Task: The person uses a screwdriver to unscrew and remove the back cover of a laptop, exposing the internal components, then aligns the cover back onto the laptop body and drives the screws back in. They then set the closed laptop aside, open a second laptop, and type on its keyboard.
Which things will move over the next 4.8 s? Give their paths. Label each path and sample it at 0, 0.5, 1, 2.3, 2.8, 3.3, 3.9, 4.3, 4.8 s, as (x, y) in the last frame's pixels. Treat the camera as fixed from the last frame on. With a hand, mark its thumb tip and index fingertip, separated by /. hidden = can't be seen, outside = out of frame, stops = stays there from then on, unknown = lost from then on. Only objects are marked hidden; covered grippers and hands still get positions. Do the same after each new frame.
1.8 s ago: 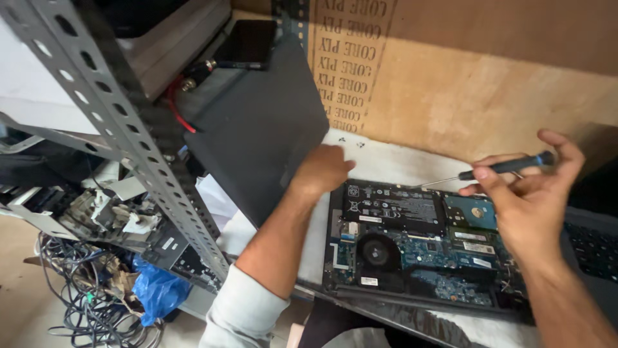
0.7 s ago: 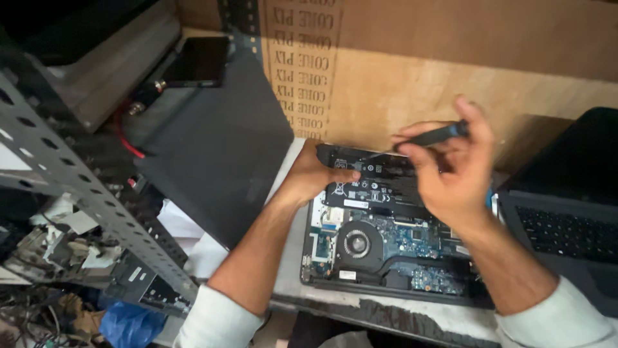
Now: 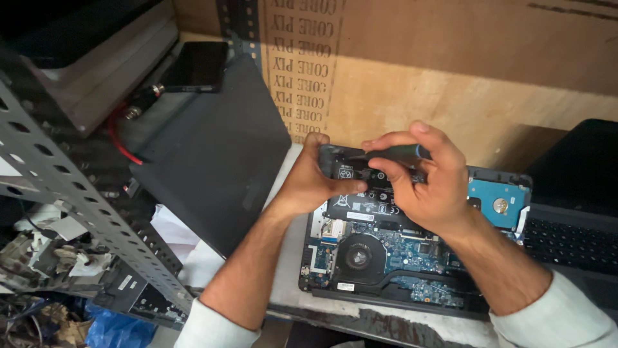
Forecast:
black and blue screwdriver: (384, 154) (365, 152) (353, 153) (343, 143) (345, 139) (335, 141) (338, 146) (333, 150) (346, 145)
laptop under repair: (410, 232) (399, 227) (393, 225) (389, 226) (389, 232) (387, 240) (392, 247) (392, 247) (400, 246)
left hand: (361, 186)/(334, 145) (356, 186)/(330, 148) (351, 185)/(327, 148) (348, 185)/(327, 145) (348, 186)/(325, 143) (345, 199)/(327, 178) (349, 203)/(313, 180) (340, 198)/(314, 183) (333, 159)/(339, 130)
right hand: (381, 161)/(415, 121) (362, 159)/(380, 125) (349, 160)/(358, 133) (336, 152)/(347, 116) (336, 147)/(347, 109) (333, 155)/(332, 116) (335, 161)/(336, 119) (330, 165)/(327, 122) (342, 149)/(345, 117)

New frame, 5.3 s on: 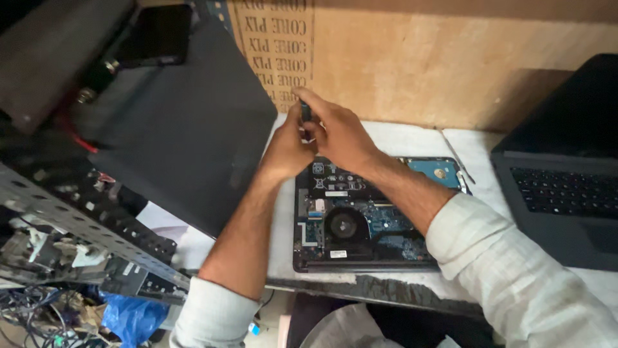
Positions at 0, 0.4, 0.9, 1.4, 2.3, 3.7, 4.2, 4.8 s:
black and blue screwdriver: (307, 121) (314, 117) (316, 123) (484, 113) (475, 162) (482, 160) (481, 166) (494, 153)
left hand: (313, 141)/(305, 103) (314, 129)/(314, 102) (311, 146)/(311, 107) (304, 143)/(297, 148) (322, 159)/(303, 163) (298, 140)/(291, 148) (293, 127)/(288, 135) (184, 196)/(148, 176)
right hand: (317, 127)/(299, 88) (315, 120)/(304, 86) (315, 122)/(317, 88) (480, 132)/(470, 89) (457, 163)/(463, 173) (469, 165)/(472, 172) (471, 184)/(489, 192) (477, 153)/(486, 164)

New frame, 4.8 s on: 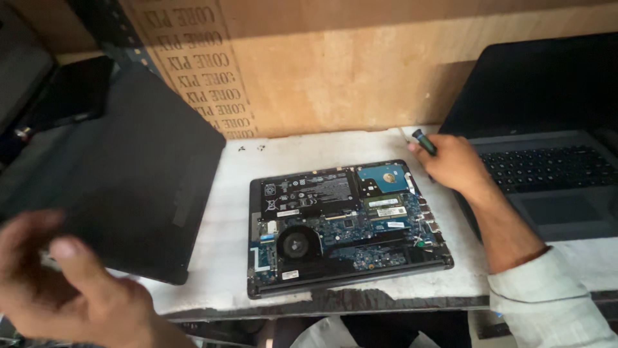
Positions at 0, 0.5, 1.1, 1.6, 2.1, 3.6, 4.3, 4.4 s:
black and blue screwdriver: (427, 144) (431, 146) (436, 146) (442, 140) (468, 136) (436, 190) stops
dark grey laptop back cover: (121, 179) (129, 175) (139, 178) (157, 158) (320, 173) (339, 227) (345, 222) (345, 220)
left hand: (84, 247)/(42, 234) (162, 246)/(83, 268) (139, 253)/(99, 262) (148, 251)/(118, 253) (231, 201)/(227, 184) (262, 188)/(243, 206) (269, 192)/(243, 207) (268, 190)/(242, 207)
right hand: (411, 147)/(423, 155) (412, 148)/(426, 160) (416, 147)/(428, 164) (420, 139)/(433, 158) (451, 128)/(430, 135) (426, 220)/(424, 195) (428, 229)/(417, 188) (427, 224)/(419, 186)

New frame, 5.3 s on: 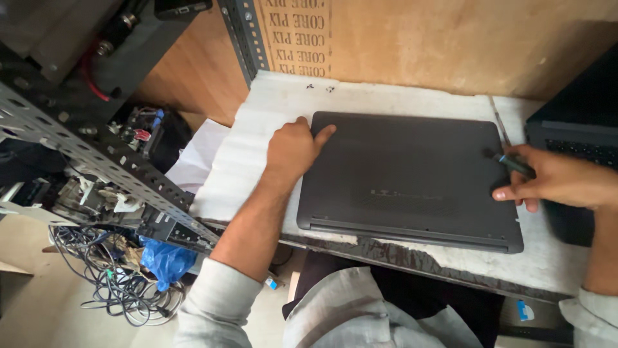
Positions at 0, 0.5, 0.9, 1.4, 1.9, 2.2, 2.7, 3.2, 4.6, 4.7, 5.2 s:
black and blue screwdriver: (517, 165) (512, 175) (505, 180) (409, 276) (454, 270) (509, 279) (515, 226) (424, 120) (432, 114) (432, 114) (436, 111)
laptop under repair: (408, 182) (408, 182) (408, 182) (408, 182) (408, 182) (408, 182) (408, 182) (394, 184) stops
dark grey laptop back cover: (408, 176) (407, 181) (406, 181) (407, 178) (406, 180) (404, 180) (404, 182) (394, 181) stops
left hand: (333, 129)/(303, 135) (333, 134)/(307, 138) (342, 137)/(310, 131) (382, 253)/(392, 229) (354, 246)/(358, 220) (321, 234)/(313, 210) (338, 204)/(316, 202) (399, 131)/(377, 123) (404, 123)/(374, 125) (404, 121)/(374, 122) (395, 117)/(376, 114)
right hand: (492, 197)/(504, 159) (491, 204)/(503, 166) (489, 207)/(514, 186) (412, 263)/(413, 236) (459, 281)/(444, 235) (506, 283)/(495, 237) (505, 232)/(501, 214) (425, 127)/(430, 125) (423, 120)/(434, 125) (424, 120)/(434, 125) (430, 118)/(437, 121)

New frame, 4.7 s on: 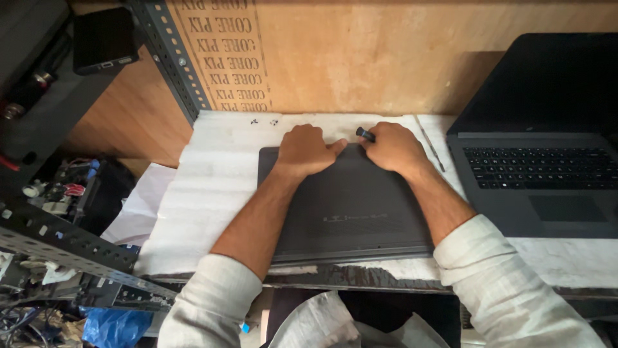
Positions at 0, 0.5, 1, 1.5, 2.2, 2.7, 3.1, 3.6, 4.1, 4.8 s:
black and blue screwdriver: (368, 135) (371, 132) (377, 123) (416, 98) (466, 124) (513, 124) (604, 159) (597, 182) (595, 199) (593, 167)
laptop under repair: (348, 203) (348, 202) (352, 197) (364, 179) (365, 191) (367, 193) (362, 192) (360, 204) (360, 205) (370, 204)
dark grey laptop back cover: (348, 200) (348, 199) (352, 194) (364, 179) (370, 201) (371, 208) (356, 191) (349, 203) (348, 206) (370, 210)
left hand: (344, 144)/(318, 148) (336, 142)/(320, 140) (339, 130)/(322, 137) (355, 77)/(338, 91) (424, 127)/(405, 124) (467, 145)/(450, 141) (532, 162)/(510, 147) (537, 175)/(540, 156) (570, 196)/(569, 179) (293, 170)/(286, 166)
right hand: (362, 142)/(372, 145) (367, 139)/(374, 141) (371, 128)/(378, 132) (402, 99)/(409, 99) (443, 132)/(449, 119) (484, 144)/(490, 142) (550, 160)/(540, 150) (547, 184)/(545, 177) (530, 215)/(539, 197) (527, 166)/(529, 163)

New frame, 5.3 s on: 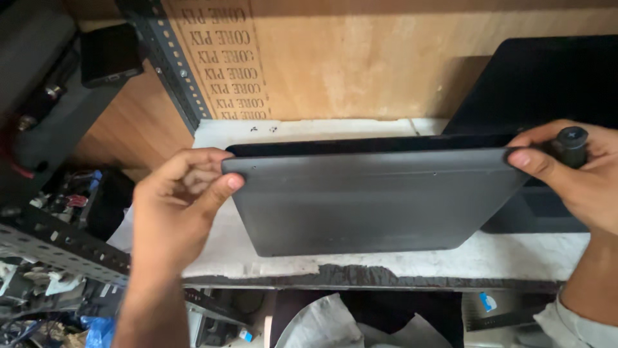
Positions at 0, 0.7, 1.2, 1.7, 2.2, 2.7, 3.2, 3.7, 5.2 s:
black and blue screwdriver: (570, 151) (558, 191) (543, 203) (553, 191) (542, 202) (536, 201) (510, 199) (460, 183) (347, 280)
laptop under repair: (367, 193) (370, 190) (368, 196) (365, 197) (366, 196) (366, 194) (361, 186) (348, 193) (342, 200)
dark grey laptop back cover: (367, 200) (370, 196) (368, 202) (364, 203) (364, 202) (365, 199) (361, 188) (348, 191) (343, 197)
left hand: (240, 176)/(231, 156) (255, 218)/(237, 197) (254, 220)/(243, 206) (255, 220)/(242, 207) (254, 218)/(239, 202) (259, 217)/(243, 200) (271, 214)/(252, 201) (272, 193)/(260, 195) (312, 261)/(310, 233)
right hand: (512, 152)/(514, 150) (513, 197)/(510, 183) (500, 208)/(500, 197) (510, 192)/(511, 180) (497, 210)/(497, 196) (491, 213)/(491, 200) (468, 206)/(472, 198) (435, 195)/(444, 189) (351, 275)/(336, 238)

